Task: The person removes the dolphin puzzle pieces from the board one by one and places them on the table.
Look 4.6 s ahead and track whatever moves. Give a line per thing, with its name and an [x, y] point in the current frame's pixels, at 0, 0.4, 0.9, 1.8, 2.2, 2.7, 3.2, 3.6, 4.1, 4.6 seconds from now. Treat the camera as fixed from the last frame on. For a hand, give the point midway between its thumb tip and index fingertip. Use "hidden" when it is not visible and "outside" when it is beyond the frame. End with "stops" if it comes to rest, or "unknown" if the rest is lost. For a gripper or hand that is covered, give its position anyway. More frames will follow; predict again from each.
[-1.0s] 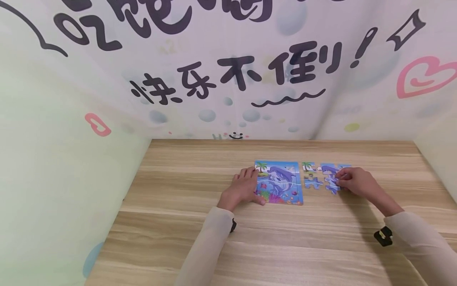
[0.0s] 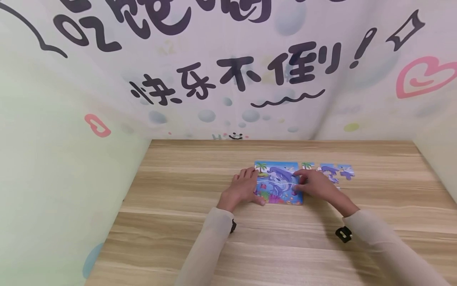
blue puzzle piece with dolphin back: [291, 180] [290, 179] [289, 178] [288, 178] [287, 178] [298, 179] [325, 179] [336, 182] [346, 182] [348, 182]
right hand: [292, 182] [291, 182] [291, 181] [290, 180] [290, 180] [303, 173] [330, 174] [340, 178] [348, 178] [352, 179]

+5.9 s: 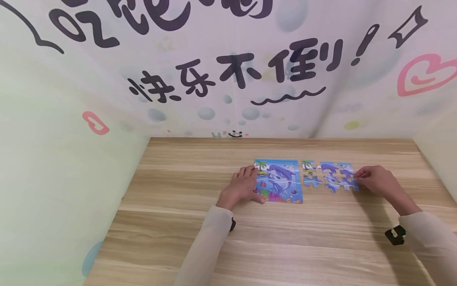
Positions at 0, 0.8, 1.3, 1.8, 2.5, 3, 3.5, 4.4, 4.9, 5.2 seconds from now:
corner puzzle piece with red fish and green coral: [264, 191] [264, 191] [264, 191] [264, 191] [263, 191] [263, 188] [273, 187] [304, 195] [314, 197] [315, 198]
right hand: [353, 179] [317, 176] [296, 181] [278, 184] [266, 188] [267, 186] [278, 182] [307, 190] [318, 193] [319, 193]

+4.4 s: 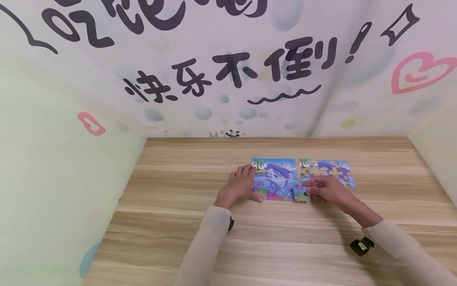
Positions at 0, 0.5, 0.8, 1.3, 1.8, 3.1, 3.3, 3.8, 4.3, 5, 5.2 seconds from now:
corner puzzle piece with red fish and green coral: [301, 193] [311, 195] [312, 196] [310, 194] [309, 193] hidden hidden hidden hidden hidden hidden
edge puzzle piece with purple coral: [276, 194] [276, 194] [276, 194] [276, 194] [276, 194] [276, 194] [274, 193] [273, 191] [273, 189] [285, 192] [290, 192]
right hand: [304, 189] [315, 191] [316, 191] [314, 192] [314, 192] [277, 188] [276, 189] [277, 189] [277, 186] [291, 185] [295, 187]

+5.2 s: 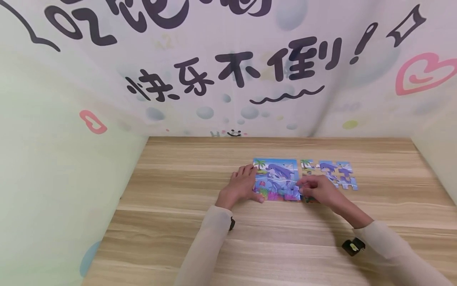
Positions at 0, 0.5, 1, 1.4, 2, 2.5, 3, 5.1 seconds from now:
edge puzzle piece with purple coral: [291, 193] [304, 195] [320, 198] [330, 199] [334, 200] stops
right hand: [297, 188] [310, 190] [324, 192] [335, 195] [338, 194] [338, 193] [325, 188] [293, 188]

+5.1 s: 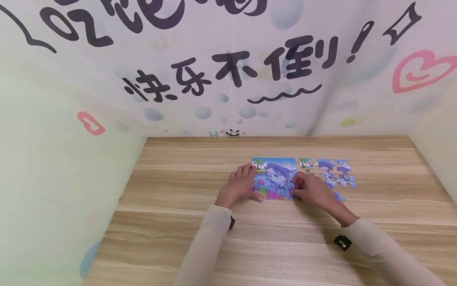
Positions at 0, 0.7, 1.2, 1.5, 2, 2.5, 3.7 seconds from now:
blue corner puzzle piece with red fish: [290, 191] [289, 188] [302, 189] [312, 190] [328, 192] [342, 194] [352, 197]
right hand: [291, 187] [294, 185] [306, 186] [315, 187] [331, 189] [344, 192] [356, 195]

